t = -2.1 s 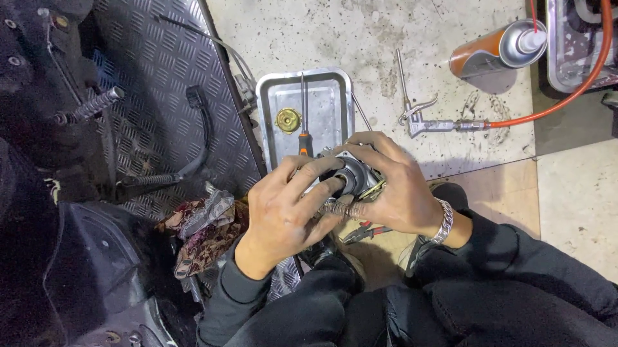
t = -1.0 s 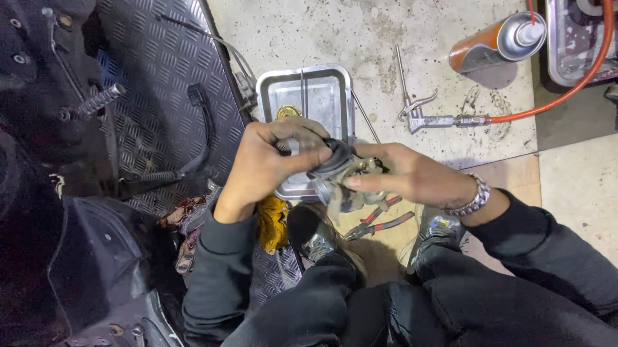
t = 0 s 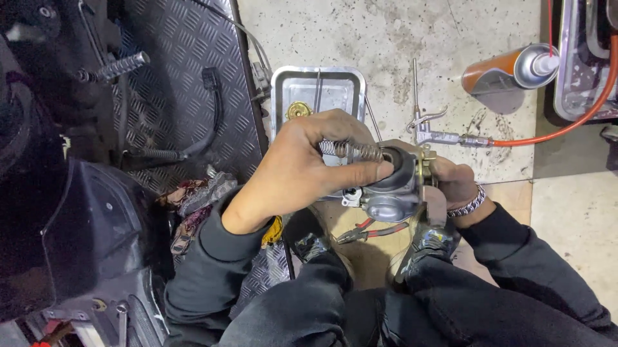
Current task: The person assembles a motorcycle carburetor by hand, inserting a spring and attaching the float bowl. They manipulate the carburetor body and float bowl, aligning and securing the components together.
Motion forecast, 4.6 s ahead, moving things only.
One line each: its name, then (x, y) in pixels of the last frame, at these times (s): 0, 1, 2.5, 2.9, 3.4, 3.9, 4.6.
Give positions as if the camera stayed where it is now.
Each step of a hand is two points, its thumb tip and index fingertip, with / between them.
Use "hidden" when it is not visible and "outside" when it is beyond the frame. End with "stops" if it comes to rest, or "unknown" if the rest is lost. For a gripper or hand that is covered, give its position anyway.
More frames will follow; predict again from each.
gray metal carburetor body: (391, 183) (373, 155) (372, 159) (370, 160) (370, 160) (366, 158) (372, 160)
long metal coil spring: (350, 150) hidden (351, 179) (353, 179) (348, 168) (346, 166) (343, 162)
left hand: (379, 176)/(372, 157) (366, 192)/(346, 129) (361, 188)/(368, 149) (358, 188)/(364, 148) (365, 189)/(359, 140) (368, 188)/(334, 120) (357, 176)/(341, 136)
right hand: (439, 170)/(383, 148) (379, 201)/(382, 118) (376, 203)/(377, 126) (376, 205)/(377, 126) (374, 203)/(379, 125) (372, 203)/(380, 121) (381, 205)/(380, 126)

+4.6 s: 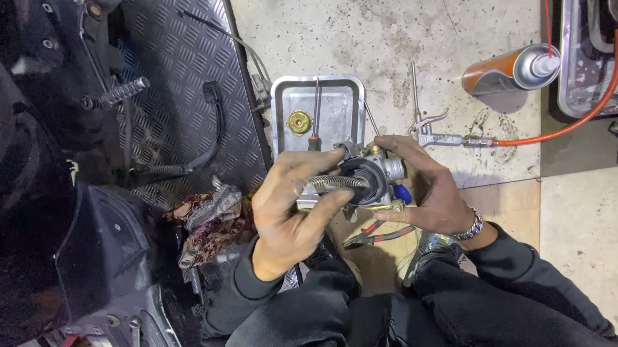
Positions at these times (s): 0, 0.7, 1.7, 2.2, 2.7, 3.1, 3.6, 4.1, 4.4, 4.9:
gray metal carburetor body: (369, 176) (381, 171) (384, 165) (387, 163) (398, 158) (390, 158) (384, 161) stops
long metal coil spring: (338, 182) (391, 185) (368, 198) (378, 186) (389, 171) (370, 164) (349, 161) (351, 162) (351, 161) hidden
round brass carburetor cap: (299, 122) (299, 122) (299, 122) (299, 122) (300, 125) (297, 131) (326, 156) (326, 162) (325, 163) (352, 176)
left hand: (352, 196)/(335, 157) (326, 197)/(303, 149) (395, 189)/(364, 146) (399, 199)/(362, 146) (299, 149)/(300, 117) (308, 145)/(289, 113) (315, 180)/(325, 134) (316, 188)/(327, 139) (320, 186)/(326, 137) (352, 197)/(347, 147)
right hand: (379, 221)/(377, 143) (384, 210)/(388, 135) (394, 196)/(401, 138) (389, 203)/(408, 134) (382, 193)/(417, 131) (378, 194)/(408, 136) (375, 197)/(405, 136) (377, 197)/(405, 137) (375, 197)/(404, 137) (373, 198)/(397, 140)

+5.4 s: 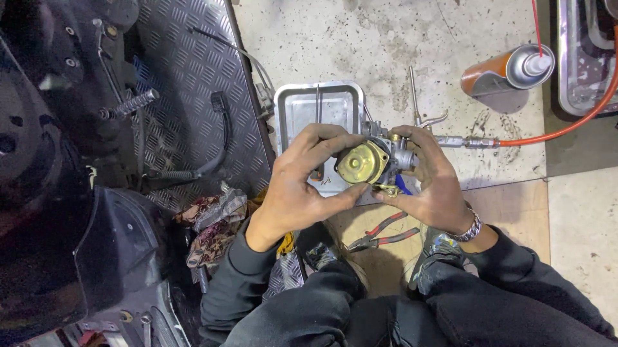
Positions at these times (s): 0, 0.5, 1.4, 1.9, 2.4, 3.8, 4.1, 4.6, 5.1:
gray metal carburetor body: (382, 159) (381, 160) (382, 161) (379, 159) (379, 159) (381, 161) (380, 161) (379, 160) (394, 163)
round brass carburetor cap: (361, 163) (368, 163) (369, 162) (364, 161) (361, 158) (357, 156) (364, 164) (369, 167) (396, 193)
left hand: (366, 185)/(359, 139) (373, 184)/(367, 139) (378, 178)/(356, 140) (375, 178)/(350, 142) (370, 176)/(346, 141) (367, 173)/(345, 141) (376, 188)/(353, 148) (379, 186)/(358, 151) (392, 222)/(369, 178)
right hand: (376, 196)/(394, 132) (372, 196)/(391, 132) (371, 196)/(391, 132) (377, 194)/(394, 132) (372, 192)/(393, 128) (370, 193)/(387, 134) (369, 190)/(392, 131) (386, 195)/(390, 124) (378, 217)/(408, 115)

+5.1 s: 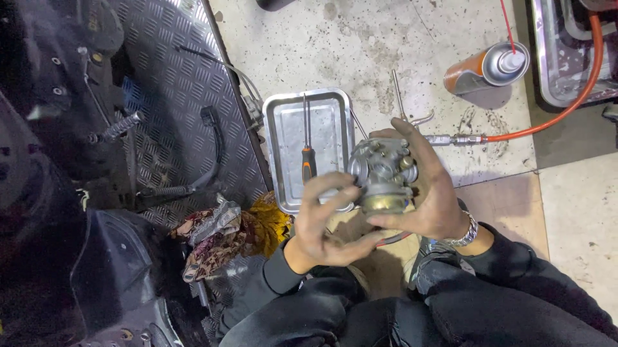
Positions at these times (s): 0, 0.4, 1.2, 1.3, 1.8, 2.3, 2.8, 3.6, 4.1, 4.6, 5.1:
gray metal carburetor body: (382, 172) (381, 184) (381, 187) (381, 187) (380, 192) stops
round brass carburetor cap: (385, 203) (387, 219) (400, 204) (400, 203) (399, 200) (397, 200) (397, 200) (395, 202) (401, 198) (399, 198) (390, 194)
left hand: (382, 231)/(358, 189) (378, 234)/(350, 158) (375, 210)/(351, 148) (382, 215)/(368, 157) (376, 211)/(371, 163) (375, 212)/(370, 163) (375, 212)/(368, 163) (377, 214)/(368, 171) (378, 210)/(369, 166) (381, 213)/(372, 166) (372, 208)/(380, 164)
right hand: (368, 226)/(395, 123) (370, 240)/(395, 151) (399, 219)/(371, 153) (401, 218)/(371, 154) (402, 211)/(367, 161) (401, 209)/(366, 161) (401, 209)/(366, 162) (391, 210)/(362, 167) (399, 205)/(371, 163) (396, 206)/(370, 164) (388, 201)/(370, 160)

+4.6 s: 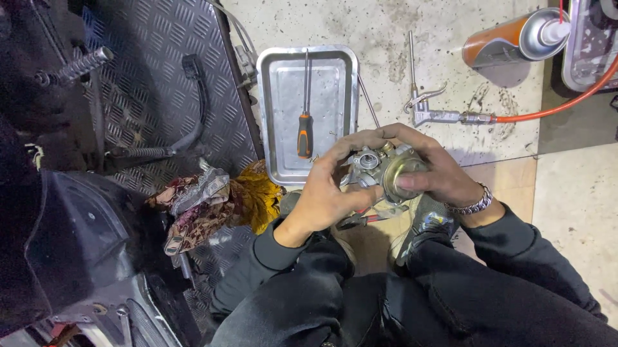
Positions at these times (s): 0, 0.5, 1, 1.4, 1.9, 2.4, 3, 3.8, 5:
round brass carburetor cap: (405, 177) (396, 172) (391, 171) (382, 172) (378, 170) (393, 168) (398, 167) (383, 175) (379, 199)
left hand: (388, 194)/(381, 141) (381, 188)/(396, 140) (390, 209)/(400, 156) (387, 202)/(390, 159) (384, 199)/(387, 153) (381, 195)/(379, 143) (385, 190)/(381, 144) (383, 219)/(377, 143) (383, 222)/(385, 169)
right hand: (402, 187)/(374, 136) (395, 180)/(375, 132) (380, 178)/(368, 148) (402, 134)/(373, 145) (396, 150)/(372, 149) (403, 169)/(373, 152) (407, 167)/(372, 151) (388, 181)/(363, 148) (377, 212)/(368, 143)

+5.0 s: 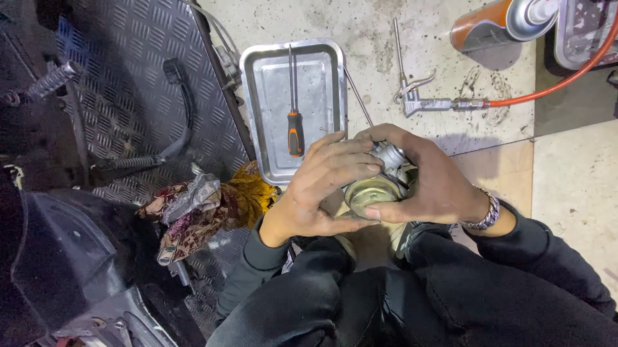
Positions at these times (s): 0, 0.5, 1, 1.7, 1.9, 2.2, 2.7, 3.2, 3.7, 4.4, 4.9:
gray metal carburetor body: (380, 176) (378, 172) (373, 174) (377, 177) (381, 179) (381, 164) (379, 155) (374, 157) (372, 167) (369, 176) (371, 175)
round brass carburetor cap: (373, 198) (369, 200) (362, 212) (368, 217) (375, 221) (387, 200) (384, 188) (377, 163) (377, 165) (370, 176) (371, 175)
left hand: (379, 220)/(378, 167) (371, 212)/(359, 174) (371, 203)/(342, 144) (374, 207)/(349, 154) (375, 215)/(349, 156) (377, 217)/(346, 175) (376, 212)/(360, 176) (388, 190)/(365, 138) (389, 187)/(372, 139) (373, 200)/(362, 153) (372, 200)/(363, 154)
right hand: (372, 211)/(360, 141) (360, 204)/(369, 137) (361, 208)/(379, 161) (376, 215)/(393, 164) (372, 229)/(405, 147) (380, 219)/(397, 113) (384, 208)/(392, 105) (380, 171)/(368, 110) (385, 164)/(366, 147) (370, 181)/(361, 158) (369, 180)/(361, 148)

